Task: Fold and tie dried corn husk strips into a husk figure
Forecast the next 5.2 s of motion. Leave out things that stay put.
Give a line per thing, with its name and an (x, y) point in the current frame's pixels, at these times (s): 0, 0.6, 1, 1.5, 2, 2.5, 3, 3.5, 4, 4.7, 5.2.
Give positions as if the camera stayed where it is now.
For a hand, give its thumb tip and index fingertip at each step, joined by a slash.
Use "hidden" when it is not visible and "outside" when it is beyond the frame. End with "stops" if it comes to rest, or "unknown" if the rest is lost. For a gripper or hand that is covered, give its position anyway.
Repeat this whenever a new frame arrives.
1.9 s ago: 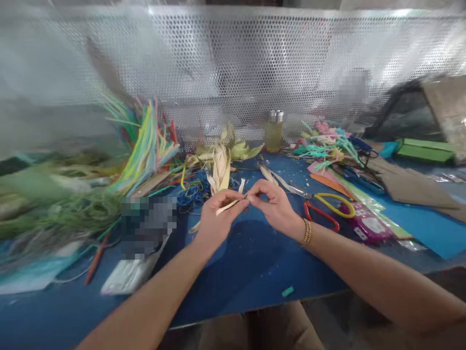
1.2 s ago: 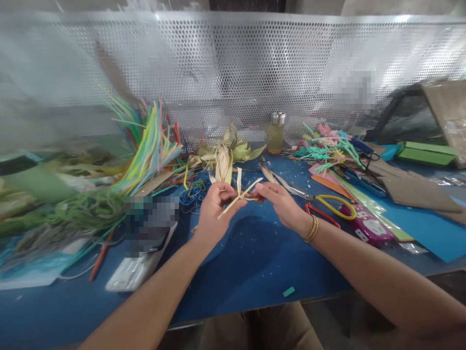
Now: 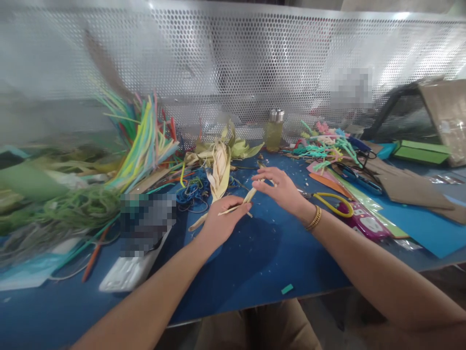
knotted thin corn husk strips: (245, 201) (245, 202) (246, 204) (239, 202) (248, 204) (236, 189) (245, 191) (245, 186) (252, 181) (235, 189) (239, 185)
left hand: (251, 205)/(249, 214) (248, 202)/(243, 211) (249, 206)/(246, 214) (246, 207)/(244, 212) (252, 209)/(255, 210) (234, 187)/(231, 192) (247, 202)/(238, 196) (252, 198)/(246, 200) (256, 193)/(253, 189) (236, 182)/(232, 184) (234, 175)/(234, 182)
right hand: (253, 185)/(254, 181) (255, 182)/(259, 189) (257, 181)/(258, 186) (240, 201)/(239, 205) (252, 199)/(250, 206) (260, 175)/(256, 166) (243, 198)/(245, 201) (241, 189)/(248, 191) (251, 183)/(253, 188) (240, 198)/(242, 206) (241, 193)/(245, 202)

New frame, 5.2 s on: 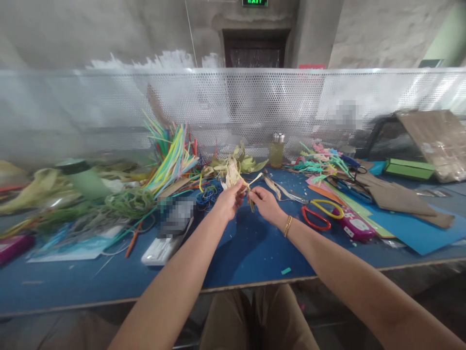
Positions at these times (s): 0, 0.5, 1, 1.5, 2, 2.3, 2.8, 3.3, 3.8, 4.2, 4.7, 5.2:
knotted thin corn husk strips: (248, 188) (245, 187) (250, 184) (245, 187) (246, 187) (250, 185) (248, 185) (251, 186) (253, 187) (254, 194) (257, 194) (254, 199)
left hand: (244, 180)/(244, 187) (247, 185)/(243, 187) (252, 191)/(249, 188) (248, 188)/(248, 190) (245, 189)/(248, 189) (245, 189)/(248, 186) (248, 186)/(251, 185) (254, 190)/(253, 193) (257, 192)/(257, 189) (260, 201)/(259, 201) (259, 194)/(256, 196) (258, 204)/(254, 201)
right hand: (249, 194)/(252, 202) (248, 197)/(249, 200) (251, 193)/(254, 196) (246, 200)/(248, 208) (247, 199)/(248, 206) (251, 193)/(250, 201) (249, 195)/(250, 204) (255, 187)/(256, 185) (258, 185)/(258, 188) (258, 188)/(260, 191) (259, 188)/(261, 191) (254, 195)/(258, 198)

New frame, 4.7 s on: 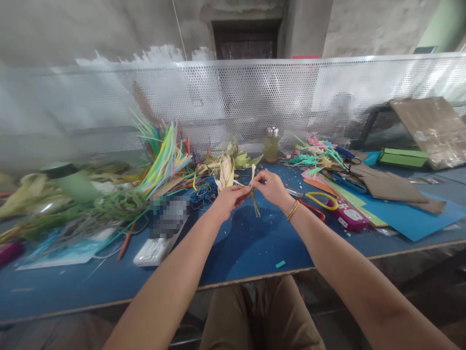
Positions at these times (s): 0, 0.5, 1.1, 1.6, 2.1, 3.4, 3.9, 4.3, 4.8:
knotted thin corn husk strips: (251, 190) (248, 195) (242, 186) (241, 185) (232, 183) (248, 186) (249, 190) (250, 186) (252, 187)
left hand: (253, 189)/(250, 191) (252, 199)/(249, 197) (240, 185)/(238, 183) (239, 182)/(237, 181) (229, 175)/(233, 177) (246, 185)/(247, 189) (254, 194)/(252, 197) (244, 179)/(253, 191) (254, 192)/(255, 196)
right hand: (253, 183)/(255, 186) (248, 190)/(252, 193) (246, 183)/(248, 185) (243, 188)/(243, 193) (241, 187)/(237, 190) (249, 181)/(251, 184) (247, 185)/(251, 189) (251, 179)/(255, 184) (253, 181)/(254, 184)

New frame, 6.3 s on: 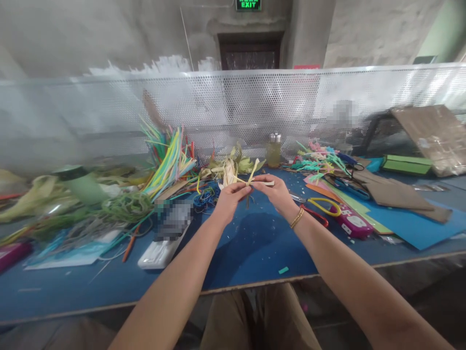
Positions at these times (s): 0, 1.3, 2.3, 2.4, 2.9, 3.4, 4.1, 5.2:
knotted thin corn husk strips: (249, 184) (242, 183) (241, 180) (241, 181) (240, 183) (238, 184) hidden hidden
green corn husk bundle: (243, 163) (243, 163) (243, 163) (243, 163) (243, 163) (243, 163) (243, 163) (242, 131)
left hand: (253, 189)/(251, 186) (242, 186)/(240, 186) (240, 191)/(240, 185) (240, 190)/(240, 186) (242, 189)/(241, 185) (236, 184)/(238, 185) (254, 186)/(255, 190) (245, 160)/(245, 158)
right hand: (254, 185)/(254, 183) (256, 179)/(252, 187) (245, 196)/(246, 201) (246, 196)/(247, 200) (244, 198)/(250, 199) (242, 203)/(248, 205) (259, 170)/(260, 172) (252, 115)/(252, 117)

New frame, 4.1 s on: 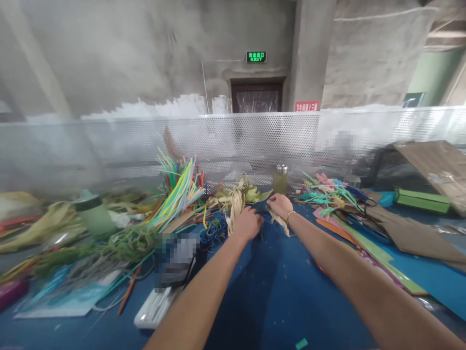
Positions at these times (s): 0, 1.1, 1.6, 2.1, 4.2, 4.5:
green corn husk bundle: (250, 193) (252, 167) (237, 191) (246, 194) (229, 207) (234, 205)
left hand: (263, 222)/(265, 226) (255, 195)/(254, 192) (246, 200)/(241, 194) (250, 211)/(244, 202) (228, 205)/(231, 201) (234, 207)/(234, 204)
right hand: (267, 202)/(268, 204) (262, 152)/(262, 154) (278, 198)/(274, 192) (249, 199)/(256, 192) (249, 224)/(253, 210) (254, 221)/(249, 212)

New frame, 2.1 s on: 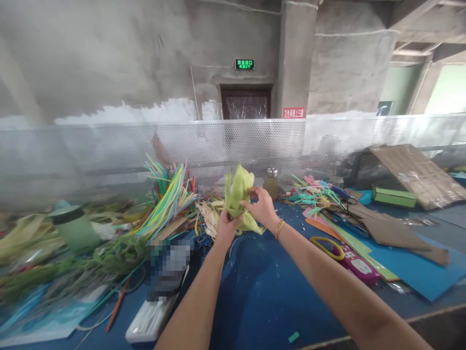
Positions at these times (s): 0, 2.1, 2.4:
green corn husk bundle: (239, 197) (223, 211) (227, 209)
left hand: (243, 215)/(237, 205) (221, 209)/(224, 206) (227, 212)/(227, 208)
right hand: (241, 203)/(248, 196) (242, 227)/(245, 213) (246, 224)/(242, 215)

